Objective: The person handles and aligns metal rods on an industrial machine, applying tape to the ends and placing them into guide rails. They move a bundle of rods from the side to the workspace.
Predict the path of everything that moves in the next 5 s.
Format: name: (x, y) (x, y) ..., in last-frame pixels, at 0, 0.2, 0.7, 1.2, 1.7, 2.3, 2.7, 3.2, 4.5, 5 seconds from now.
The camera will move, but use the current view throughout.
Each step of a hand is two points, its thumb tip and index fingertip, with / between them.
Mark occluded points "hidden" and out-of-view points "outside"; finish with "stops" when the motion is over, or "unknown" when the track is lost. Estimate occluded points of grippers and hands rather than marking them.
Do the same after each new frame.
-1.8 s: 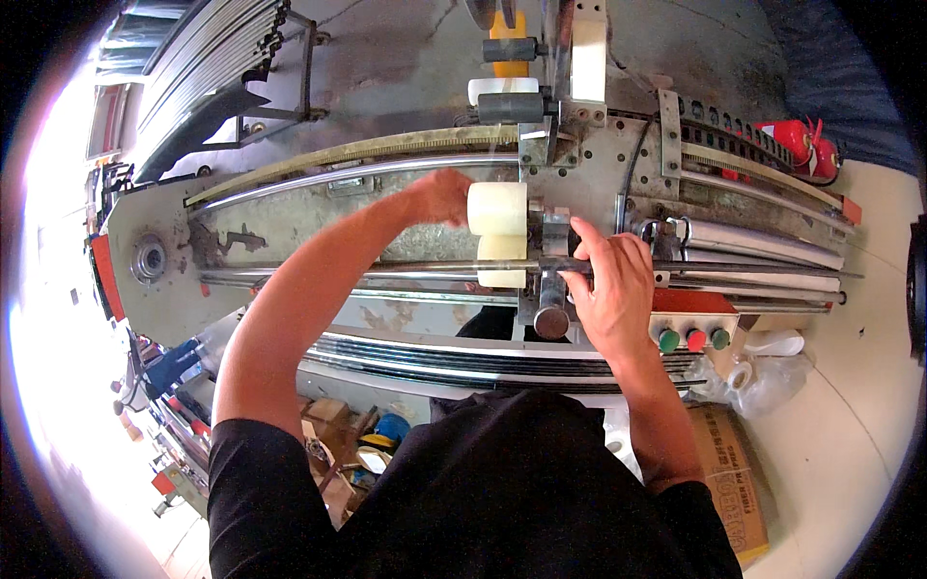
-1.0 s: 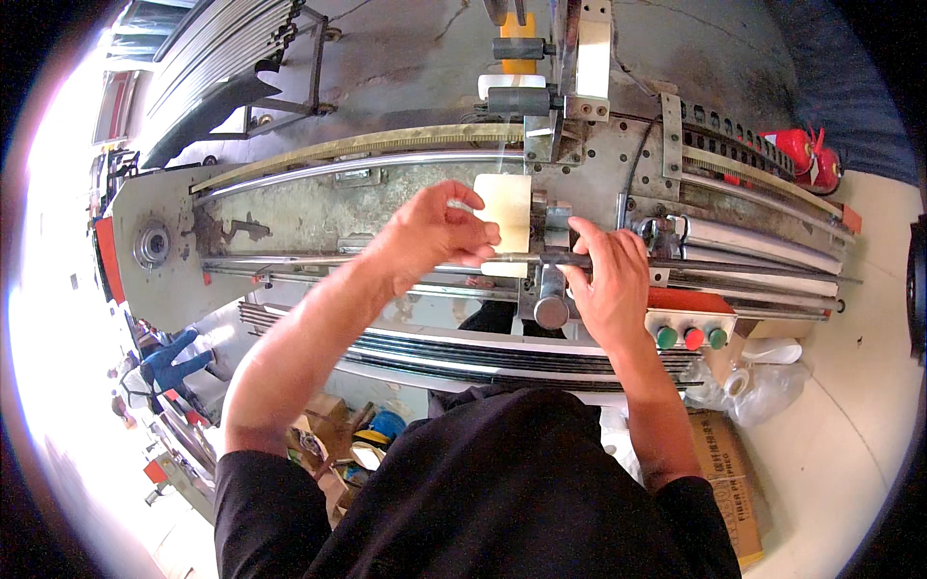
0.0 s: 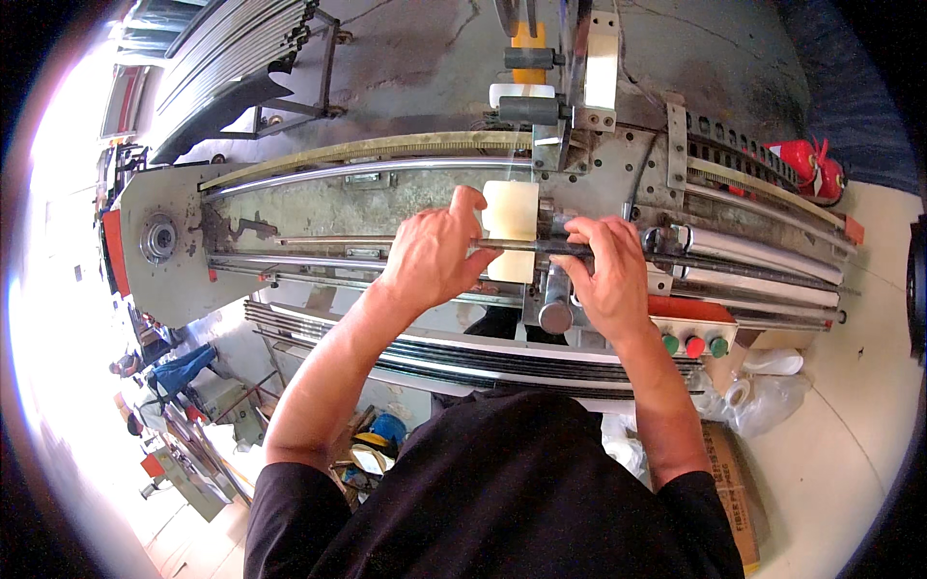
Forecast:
long dark metal rod: (572, 248) (575, 252) (580, 257) (585, 247) (600, 241) (634, 235) (616, 232) (578, 224) (306, 217) (314, 211)
left hand: (491, 248)/(481, 208) (493, 257)/(486, 211) (483, 256)/(492, 199) (454, 243)/(453, 230) (490, 267)/(503, 212) (514, 273)/(521, 214) (516, 271)/(522, 215) (513, 270)/(521, 212) (271, 253)/(257, 214) (223, 250)/(211, 220)
right hand: (561, 259)/(572, 227) (561, 259)/(574, 230) (559, 263)/(562, 226) (568, 250)/(574, 220) (596, 246)/(588, 231) (714, 369)/(731, 360) (711, 362)/(702, 334) (660, 340)/(654, 352) (282, 359)/(282, 340) (279, 299)/(297, 260)

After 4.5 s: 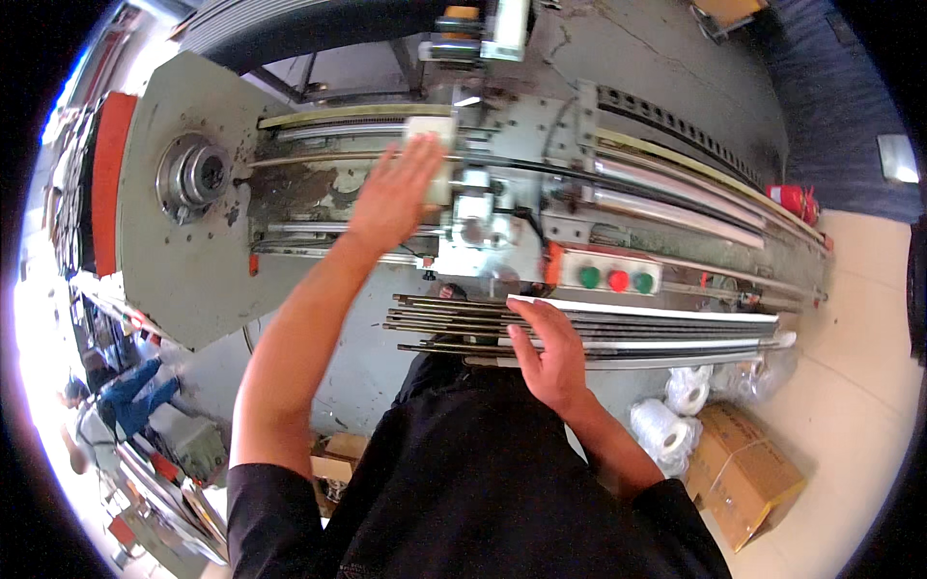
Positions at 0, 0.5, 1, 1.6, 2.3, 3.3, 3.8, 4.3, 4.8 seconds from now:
long dark metal rod: (529, 166) (505, 167) (481, 162) (456, 159) (451, 156) (431, 156) (402, 154) (392, 153) (392, 156)
left hand: (428, 207)/(442, 149) (316, 201)/(323, 149) (309, 210)/(312, 162) (300, 173)/(303, 146) (302, 177)/(310, 152) (287, 181)/(293, 148) (317, 184)/(321, 162) (271, 186)/(276, 163) (309, 184)/(310, 168)
right hand: (515, 330)/(515, 303) (517, 250)/(544, 207) (727, 198)/(728, 195) (726, 199)/(733, 192) (727, 203)/(736, 194) (719, 213)/(735, 198) (662, 204)/(680, 178) (615, 206)/(632, 170) (601, 201)/(621, 169)

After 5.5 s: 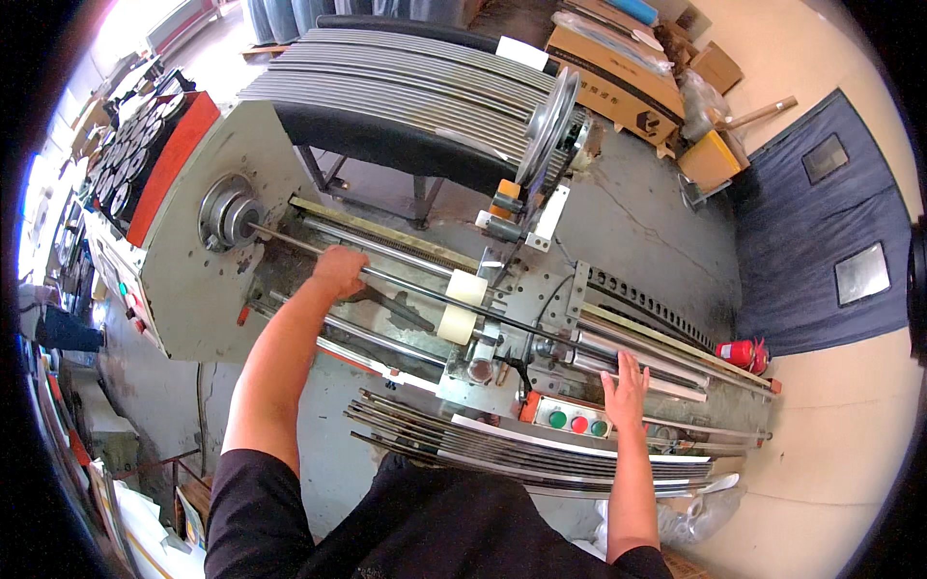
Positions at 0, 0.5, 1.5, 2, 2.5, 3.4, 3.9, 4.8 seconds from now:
long dark metal rod: (482, 311) (464, 308) (459, 301) (481, 313) (466, 307) (448, 303) (446, 300) (431, 295)
left hand: (359, 286)/(363, 269) (400, 304)/(397, 290) (343, 279)/(349, 258) (414, 311)/(416, 288) (397, 301)/(400, 281) (405, 310)/(411, 283) (422, 315)/(431, 287) (397, 307)/(396, 283)
right hand: (604, 376)/(623, 354) (590, 371)/(611, 350) (578, 364)/(598, 341) (604, 379)/(622, 354) (599, 377)/(621, 354) (573, 367)/(596, 345) (555, 363)/(579, 341) (549, 364)/(572, 339)

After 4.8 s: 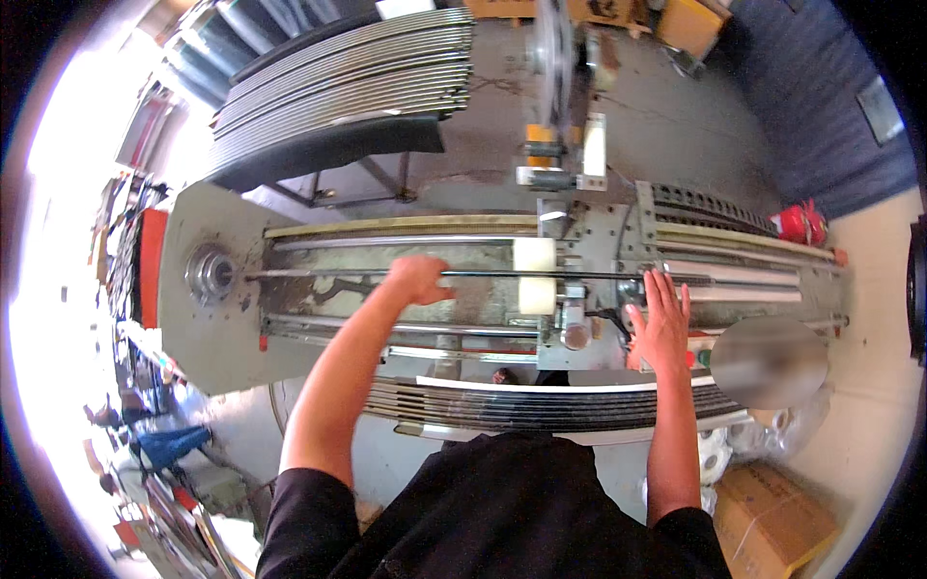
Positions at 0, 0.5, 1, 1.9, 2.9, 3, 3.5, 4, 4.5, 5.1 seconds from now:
long dark metal rod: (485, 274) (455, 269) (472, 271) (433, 268) (416, 266) (423, 267) (450, 266) (449, 266) (433, 272) (422, 269)
left hand: (454, 297)/(444, 271) (499, 298)/(495, 270) (373, 286)/(369, 259) (518, 298)/(513, 267) (328, 280)/(319, 271) (341, 281)/(331, 271) (471, 288)/(467, 254) (491, 284)/(487, 260) (363, 279)/(360, 259) (451, 281)/(447, 256)
right hand: (633, 307)/(650, 274) (570, 302)/(590, 267) (564, 302)/(594, 268) (574, 297)/(603, 266) (583, 295)/(605, 263) (580, 295)/(603, 263) (569, 298)/(596, 264) (575, 299)/(599, 265) (584, 243)/(591, 236) (542, 222)/(557, 237)

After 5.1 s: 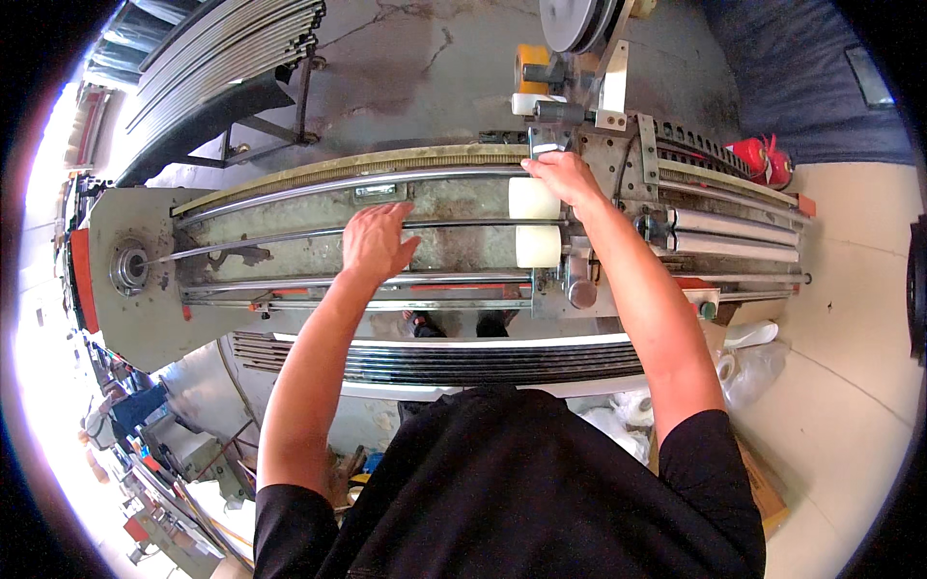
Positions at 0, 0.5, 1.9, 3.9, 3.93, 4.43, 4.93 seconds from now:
long dark metal rod: (380, 226) (372, 224) (376, 220) (362, 225) (360, 226) (361, 228) (353, 225)
left hand: (415, 238)/(408, 207) (501, 246)/(500, 214) (507, 241)/(501, 206) (536, 218)/(529, 225) (536, 217)/(529, 225) (534, 216)/(523, 216) (536, 213)/(520, 208)
right hand: (524, 162)/(540, 179) (538, 149)/(545, 167) (600, 296)/(592, 276) (544, 246)/(558, 238) (546, 246)/(561, 238) (572, 235)/(558, 239) (577, 214)/(562, 221)

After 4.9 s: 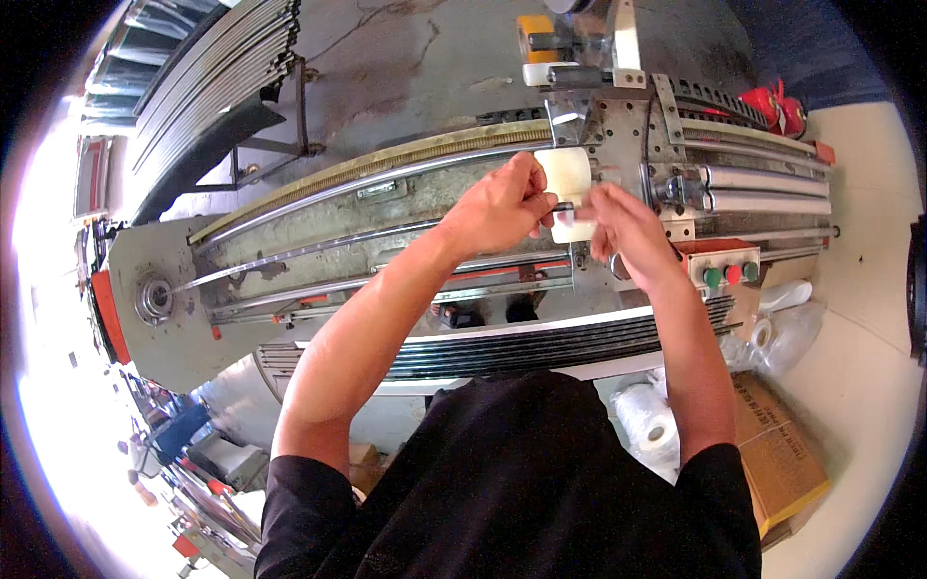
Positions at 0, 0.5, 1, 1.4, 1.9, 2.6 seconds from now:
long dark metal rod: (365, 234) (367, 235) (384, 230) (379, 231) (390, 240) (388, 238)
left hand: (553, 196)/(536, 192) (554, 199)/(538, 194) (557, 199)/(547, 206) (552, 202)/(540, 205) (552, 213)/(539, 210) (446, 189)/(431, 140)
right hand: (597, 191)/(583, 200) (586, 183)/(569, 178) (548, 246)/(536, 258) (607, 303)/(607, 286) (610, 267)/(616, 250) (458, 223)/(449, 221)

